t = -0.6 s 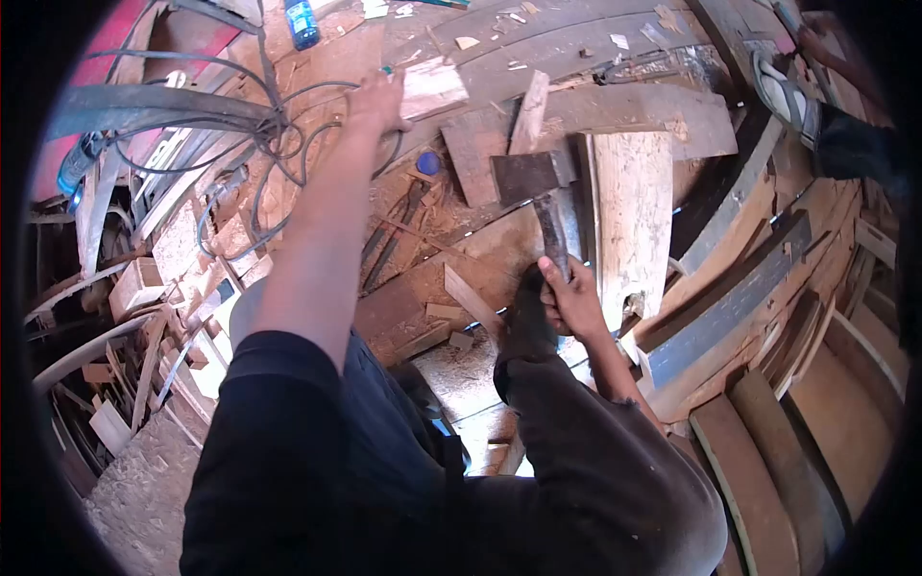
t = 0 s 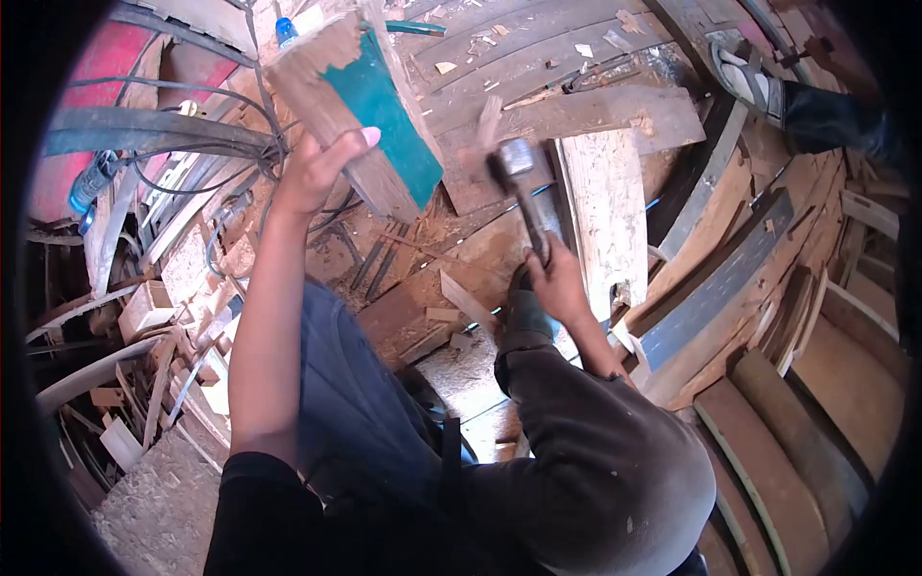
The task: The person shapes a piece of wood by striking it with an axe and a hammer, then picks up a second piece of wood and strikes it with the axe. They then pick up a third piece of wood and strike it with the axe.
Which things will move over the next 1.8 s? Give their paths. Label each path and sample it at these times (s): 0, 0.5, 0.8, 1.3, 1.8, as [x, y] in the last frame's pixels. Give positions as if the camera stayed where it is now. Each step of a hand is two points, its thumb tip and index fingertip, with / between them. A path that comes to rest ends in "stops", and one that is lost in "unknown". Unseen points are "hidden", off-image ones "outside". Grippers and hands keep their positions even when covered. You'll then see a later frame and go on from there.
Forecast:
axe with dark metal head: [521, 187] [486, 246] [470, 188] [576, 153] [585, 158]
wood block with green paint: [360, 115] [267, 125] [236, 139] [203, 157] [262, 123]
narrow pale wood offcut: [487, 127] [436, 142] [432, 123] [405, 80] [405, 80]
left hand: [365, 136]/[363, 120] [253, 118]/[264, 101] [203, 137]/[220, 119] [166, 158]/[187, 137] [235, 106]/[245, 101]
right hand: [530, 251]/[541, 241] [501, 298]/[511, 298] [476, 219]/[486, 232] [576, 203]/[575, 224] [585, 209]/[576, 224]

